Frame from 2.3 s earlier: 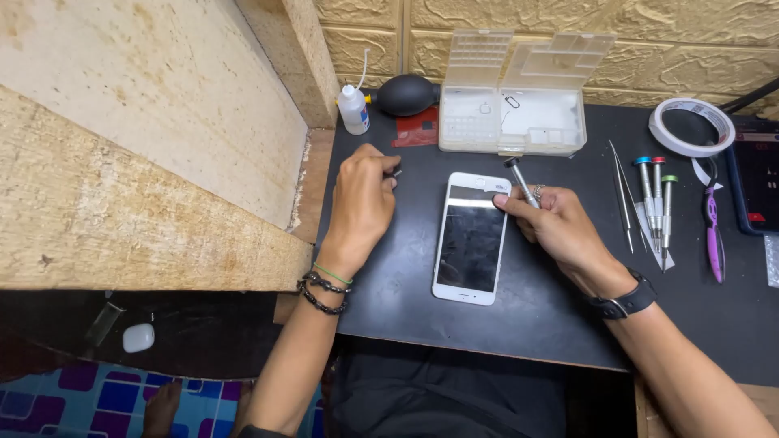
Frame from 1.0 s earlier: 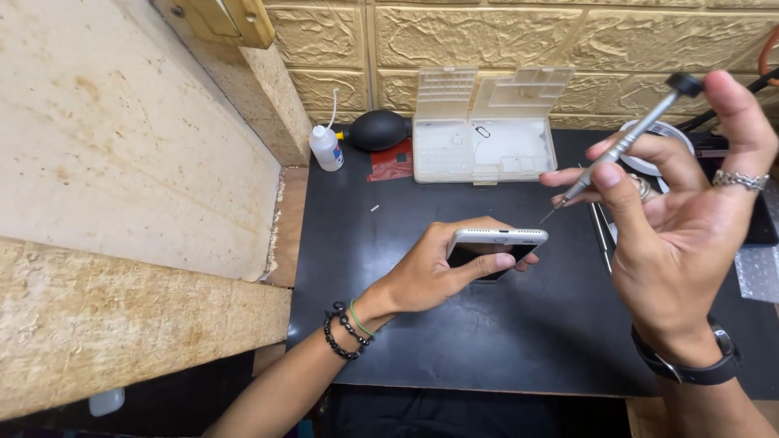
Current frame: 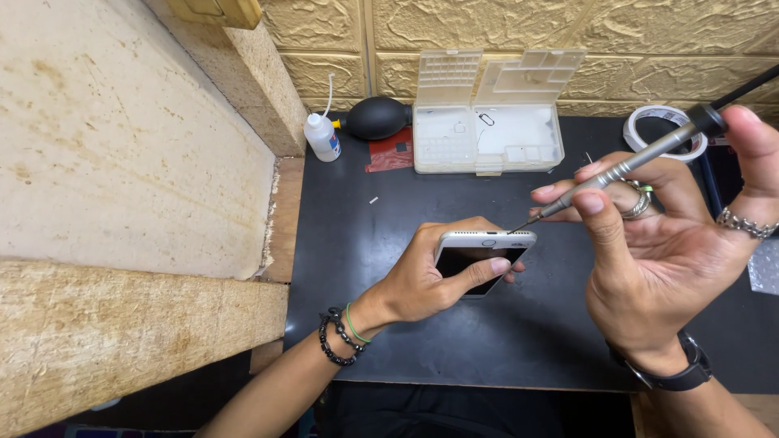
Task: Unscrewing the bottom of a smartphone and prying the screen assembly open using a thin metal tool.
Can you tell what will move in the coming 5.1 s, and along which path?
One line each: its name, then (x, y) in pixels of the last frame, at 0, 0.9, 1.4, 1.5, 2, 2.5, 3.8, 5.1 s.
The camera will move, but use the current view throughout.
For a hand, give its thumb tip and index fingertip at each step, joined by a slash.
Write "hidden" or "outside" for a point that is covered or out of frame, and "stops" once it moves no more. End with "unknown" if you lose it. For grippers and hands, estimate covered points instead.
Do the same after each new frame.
silver precision screwdriver with black cap: (622, 169) (610, 185) (591, 195) (580, 197) (576, 190) (569, 192) (564, 186) (572, 173)
left hand: (509, 264)/(523, 250) (509, 269)/(522, 260) (508, 265)/(522, 257) (508, 266)/(522, 258) (509, 265)/(518, 259) stops
right hand: (585, 184)/(732, 123) (573, 193)/(713, 140) (548, 209)/(687, 149) (542, 219)/(676, 160) (534, 209)/(654, 144) (538, 205)/(648, 145) (517, 223)/(635, 132) (530, 191)/(654, 100)

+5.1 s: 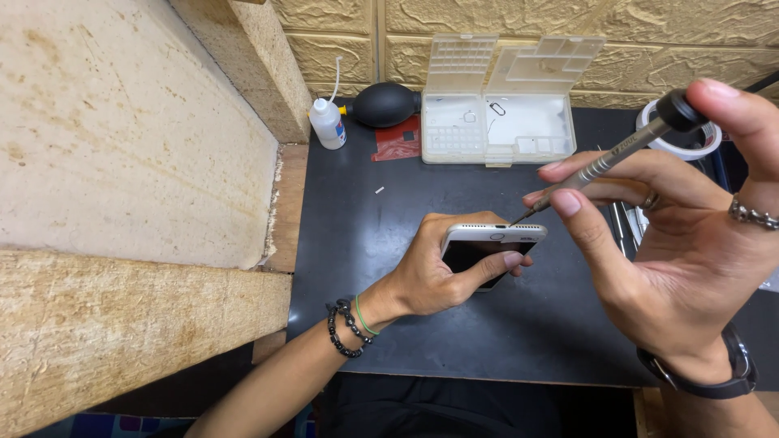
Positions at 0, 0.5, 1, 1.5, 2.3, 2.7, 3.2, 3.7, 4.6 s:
right hand: (553, 184)/(702, 88) (561, 175)/(716, 80) (555, 174)/(709, 88) (553, 178)/(707, 93) (551, 178)/(701, 94) (571, 173)/(707, 94) (573, 175)/(716, 99) (570, 176)/(714, 99) (554, 191)/(702, 115)

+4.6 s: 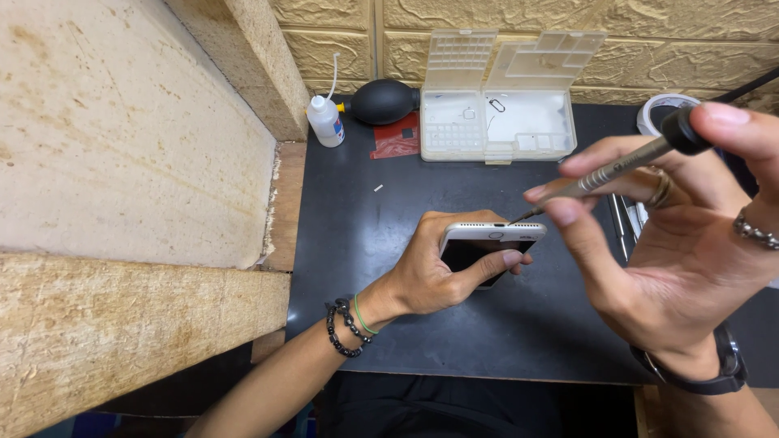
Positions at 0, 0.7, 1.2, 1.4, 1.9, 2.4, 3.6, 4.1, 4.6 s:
white smartphone: (488, 251) (487, 249) (487, 250) (487, 250) (485, 250) (470, 253) (432, 268) (427, 273) (425, 271)
silver precision screwdriver with black cap: (602, 175) (598, 161) (598, 163) (598, 164) (593, 165) (660, 121) (534, 229) (529, 232) (525, 233)
left hand: (523, 257)/(528, 256) (521, 254)/(526, 254) (522, 253)/(525, 255) (521, 253)/(526, 255) (522, 253)/(523, 256) (505, 254)/(494, 236) (478, 270)/(458, 247) (473, 274)/(453, 250) (472, 272)/(457, 252)
right hand: (554, 188)/(707, 110) (549, 181)/(705, 81) (551, 179)/(705, 83) (554, 184)/(705, 84) (546, 191)/(688, 87) (607, 155)/(676, 113) (493, 233)/(483, 237) (491, 235)/(484, 244) (489, 231)/(511, 261)

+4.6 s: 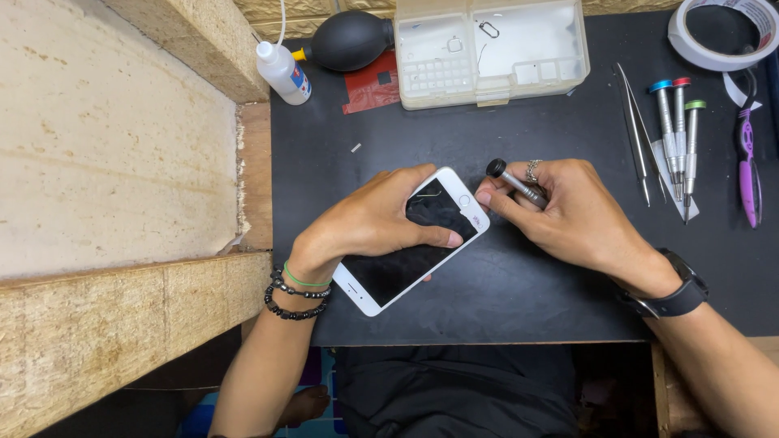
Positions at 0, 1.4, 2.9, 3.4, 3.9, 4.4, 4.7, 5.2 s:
white smartphone: (409, 242) (412, 240) (412, 240) (413, 241) (414, 234) (451, 220) (459, 226) (464, 226)
silver precision screwdriver with black cap: (523, 189) (447, 44) (441, 59) (442, 59) (467, 7) (666, 23) (688, 117) (625, 151)
left hand: (462, 240)/(446, 217) (461, 232)/(441, 212) (462, 233)/(436, 214) (462, 234)/(443, 212) (467, 226)/(442, 205) (485, 223)/(449, 191) (498, 230)/(468, 207) (502, 230)/(471, 208)
right hand: (481, 190)/(508, 223) (410, 54)/(426, 64) (423, 58)/(407, 55) (428, 58)/(406, 58) (473, 4)/outside outside (719, 104)/outside (643, 144)/outside

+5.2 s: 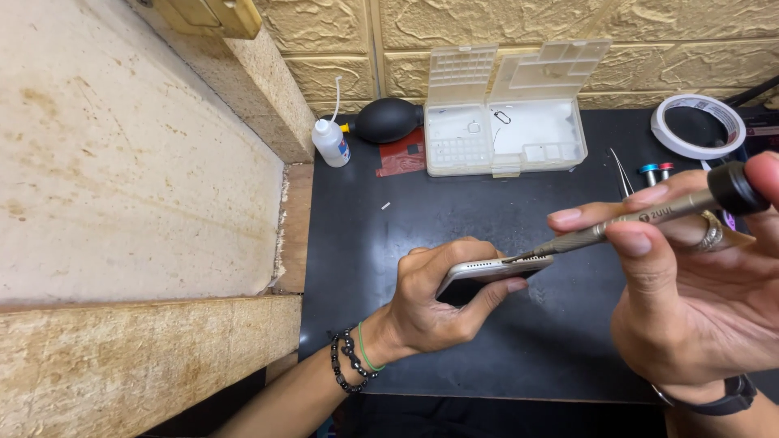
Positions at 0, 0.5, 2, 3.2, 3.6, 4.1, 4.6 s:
white smartphone: (489, 277) (490, 279) (475, 266) (472, 263) (474, 263) (474, 263) (468, 271)
silver precision screwdriver with black cap: (621, 224) (615, 227) (511, 183) (532, 176) (534, 167) (579, 141) (574, 202)
left hand: (522, 283)/(496, 262) (524, 284)/(498, 269) (506, 276)/(476, 247) (505, 274)/(476, 245) (505, 272)/(477, 243) (504, 271)/(474, 248) (499, 272)/(480, 246)
right hand: (635, 219)/(757, 160) (630, 217)/(746, 161) (507, 199)/(562, 100) (496, 214)/(588, 90) (510, 196)/(601, 63) (550, 169)/(557, 142) (507, 210)/(562, 246)

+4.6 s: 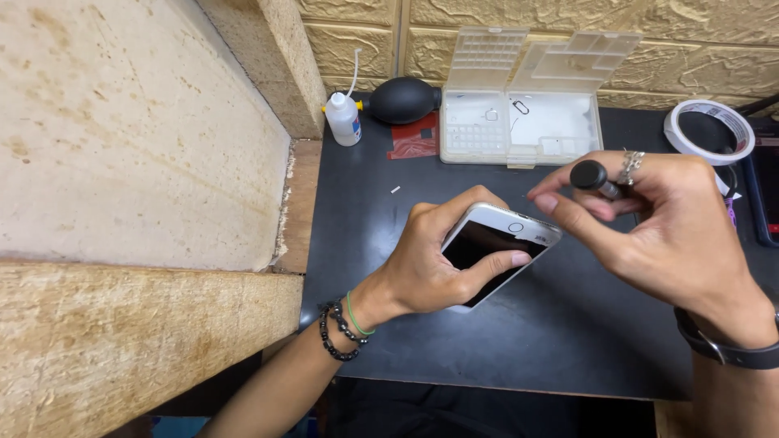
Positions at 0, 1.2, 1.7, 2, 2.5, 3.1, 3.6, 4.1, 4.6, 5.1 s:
white smartphone: (493, 255) (471, 264) (476, 263) (474, 265) stops
silver precision screwdriver with black cap: (612, 191) (550, 217) (554, 200) (549, 196) (540, 202) (557, 192) (557, 208) (549, 216) (556, 209) (558, 206)
left hand: (526, 259)/(507, 231) (521, 264)/(502, 237) (519, 262)/(492, 236) (519, 263)/(514, 224) (513, 267)/(518, 215) (520, 263)/(505, 240) (518, 265)/(503, 240) (520, 269)/(498, 244) stops
right hand: (538, 195)/(594, 235) (534, 230)/(522, 206) (523, 225)/(521, 209) (517, 223)/(510, 223) (516, 218)/(508, 233) (524, 205)/(519, 222) (533, 223)/(525, 217) (532, 231)/(521, 213) (531, 227)/(524, 228) (524, 227)/(523, 232)

